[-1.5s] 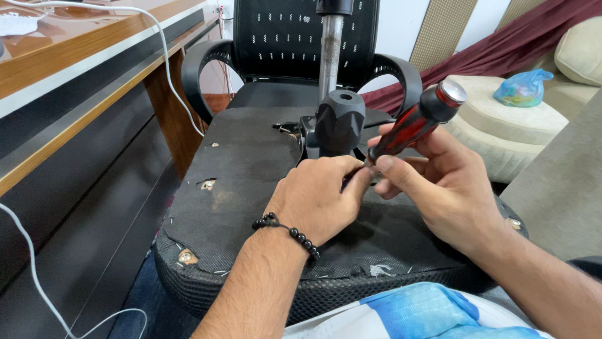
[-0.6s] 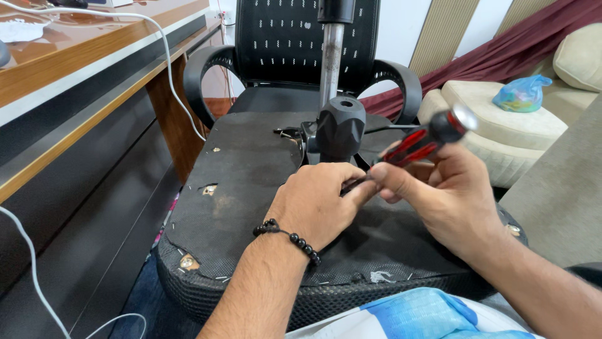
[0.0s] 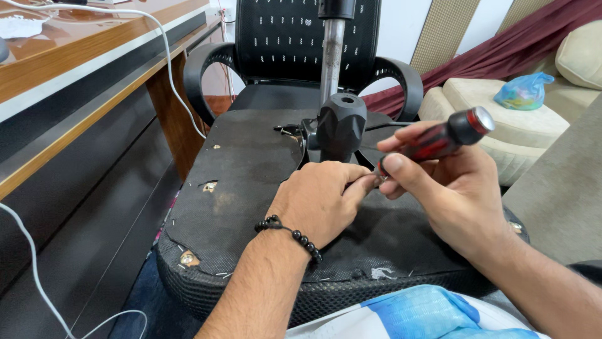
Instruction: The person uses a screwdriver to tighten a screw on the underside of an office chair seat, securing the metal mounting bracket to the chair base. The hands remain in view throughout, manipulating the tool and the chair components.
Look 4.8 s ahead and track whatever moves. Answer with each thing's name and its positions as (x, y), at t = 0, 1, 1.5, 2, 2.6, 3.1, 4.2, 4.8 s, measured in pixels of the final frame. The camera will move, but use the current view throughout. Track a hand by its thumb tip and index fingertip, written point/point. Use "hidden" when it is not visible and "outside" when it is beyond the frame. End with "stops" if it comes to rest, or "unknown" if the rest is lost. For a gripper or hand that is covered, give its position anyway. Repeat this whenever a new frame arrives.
red and black screwdriver: (425, 146) (413, 137) (414, 138) (417, 141) (421, 141) (421, 138) (416, 135) (426, 148)

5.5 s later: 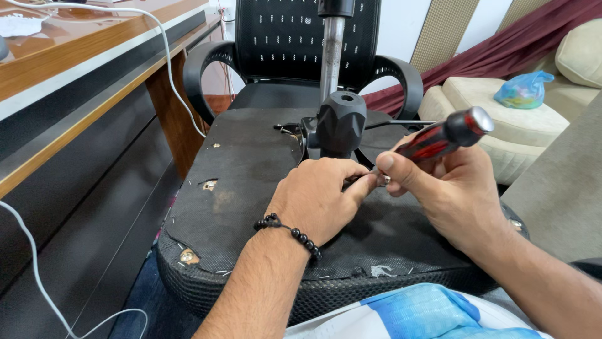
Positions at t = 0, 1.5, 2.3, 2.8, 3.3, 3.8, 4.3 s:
red and black screwdriver: (428, 145) (431, 143) (417, 131) (421, 152) (420, 142) (414, 143) (414, 146)
left hand: (370, 181)/(365, 189) (372, 179)/(367, 190) (367, 175)/(363, 185) (365, 177)/(360, 178) (370, 178)/(358, 183) (367, 178)/(356, 183) (364, 180)/(351, 185)
right hand: (385, 163)/(390, 159) (393, 157)/(397, 151) (403, 156)/(398, 127) (407, 156)/(406, 134) (416, 158)/(409, 125) (407, 159)/(403, 129) (406, 161)/(400, 127)

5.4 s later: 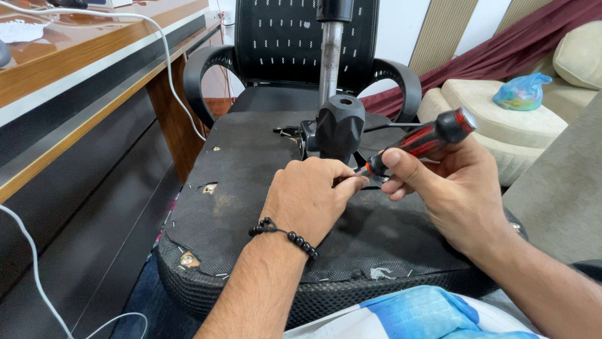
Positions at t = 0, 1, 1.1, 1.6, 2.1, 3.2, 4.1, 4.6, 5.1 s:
red and black screwdriver: (414, 146) (409, 142) (409, 141) (416, 150) (416, 149) (409, 146) (406, 140) stops
right hand: (394, 157)/(401, 147) (403, 167)/(397, 129) (401, 163)/(396, 132) (391, 164)/(391, 153) (391, 159)/(393, 143) (403, 160)/(396, 132) (401, 168)/(395, 133) (396, 165)/(392, 135) (398, 161)/(393, 134)

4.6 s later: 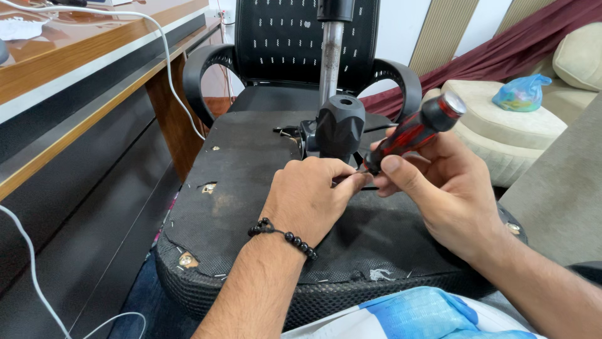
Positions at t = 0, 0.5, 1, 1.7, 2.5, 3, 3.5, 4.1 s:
red and black screwdriver: (406, 137) (410, 139) (406, 139) (417, 146) (417, 149) (413, 143) stops
right hand: (396, 166)/(392, 136) (397, 162)/(393, 135) (392, 167)/(385, 143) (388, 162)/(384, 150) (400, 159)/(391, 142) (395, 159)/(398, 149) (401, 162)/(398, 136) (392, 161)/(400, 142)

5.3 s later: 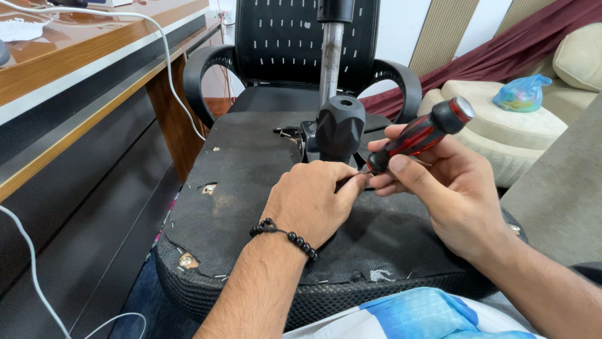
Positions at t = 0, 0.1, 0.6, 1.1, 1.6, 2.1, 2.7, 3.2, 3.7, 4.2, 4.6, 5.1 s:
right hand: (403, 164)/(393, 132) (399, 161)/(391, 133) (408, 165)/(396, 128) (401, 158)/(389, 137) (401, 157)/(393, 132) (399, 164)/(386, 130) (399, 173)/(389, 138) (397, 171)/(387, 141) (396, 171)/(388, 134) (401, 160)/(391, 132) (401, 167)/(394, 133) (418, 163)/(409, 128)

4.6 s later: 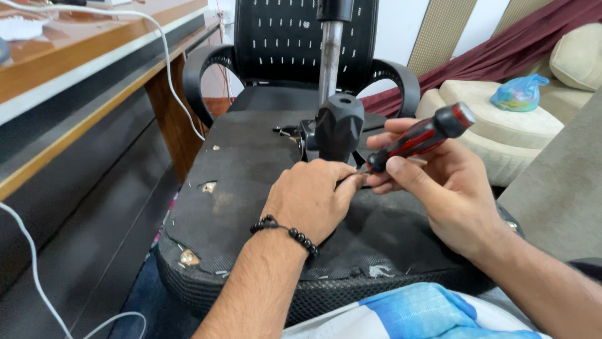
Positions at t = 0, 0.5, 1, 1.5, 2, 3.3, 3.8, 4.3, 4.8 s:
red and black screwdriver: (413, 141) (420, 144) (415, 140) (417, 145) (412, 140) (368, 108) (386, 112) (391, 114) (402, 123)
left hand: (361, 177)/(358, 181) (371, 179)/(366, 189) (370, 178)/(368, 184) (364, 179)/(360, 170) (356, 178)/(355, 181) (348, 165)/(346, 175) (350, 168)/(349, 180) (343, 174)/(345, 185) (347, 173)/(350, 179)
right hand: (401, 164)/(394, 131) (418, 160)/(409, 126) (410, 166)/(406, 133) (386, 169)/(383, 145) (363, 156)/(368, 147) (357, 147)/(351, 129) (363, 139)/(360, 132) (368, 139)/(364, 122) (371, 142)/(369, 128)

